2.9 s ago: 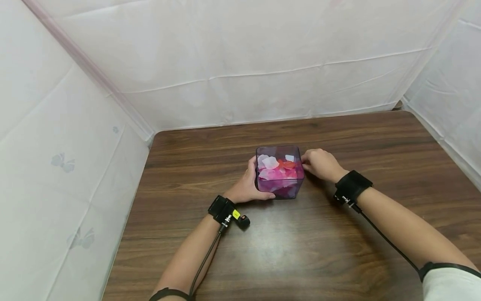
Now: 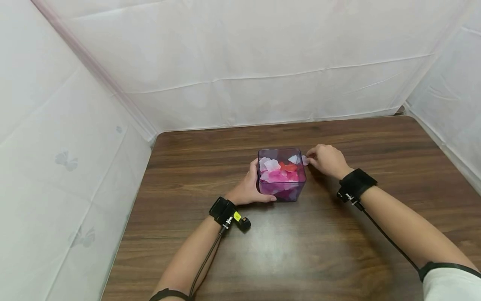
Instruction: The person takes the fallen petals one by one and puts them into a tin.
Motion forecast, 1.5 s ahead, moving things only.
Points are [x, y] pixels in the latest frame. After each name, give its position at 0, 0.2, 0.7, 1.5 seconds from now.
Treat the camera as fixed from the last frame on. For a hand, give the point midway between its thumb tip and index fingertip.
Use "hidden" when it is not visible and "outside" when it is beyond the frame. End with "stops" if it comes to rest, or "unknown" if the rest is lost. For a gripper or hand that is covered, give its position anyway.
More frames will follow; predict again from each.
pale pink petal: [304, 160] [305, 161] [307, 159] [302, 142]
right hand: [303, 158] [301, 160] [306, 158] [302, 141]

